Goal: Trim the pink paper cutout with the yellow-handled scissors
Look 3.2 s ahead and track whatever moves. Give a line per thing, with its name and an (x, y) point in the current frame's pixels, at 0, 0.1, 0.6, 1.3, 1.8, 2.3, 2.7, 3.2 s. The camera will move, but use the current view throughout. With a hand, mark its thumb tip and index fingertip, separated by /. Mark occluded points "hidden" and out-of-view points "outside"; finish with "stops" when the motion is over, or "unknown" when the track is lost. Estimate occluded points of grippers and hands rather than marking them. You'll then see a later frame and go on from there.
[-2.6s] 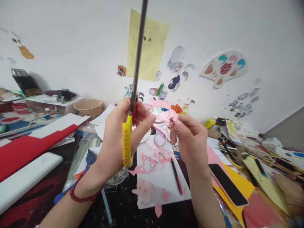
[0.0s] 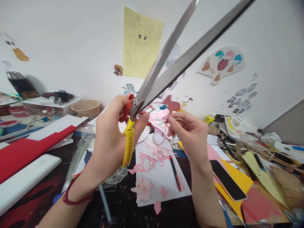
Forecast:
yellow and red handled scissors: (137, 104) (136, 100) (151, 125) (155, 128) (156, 129) stops
pink paper cutout: (169, 106) (172, 100) (207, 90) (189, 95) (182, 97) (176, 100) (174, 102) (170, 105)
left hand: (147, 113)/(138, 114) (148, 112)/(137, 112) (161, 139)/(139, 126) (165, 141)/(144, 128) (169, 144)/(145, 127) (167, 141)/(145, 128) stops
right hand: (169, 118)/(168, 119) (174, 115)/(173, 116) (201, 113)/(201, 113) (193, 119)/(194, 120) (190, 120)/(191, 121) (187, 121)/(187, 121) (185, 121)/(186, 121) (185, 124)/(186, 123)

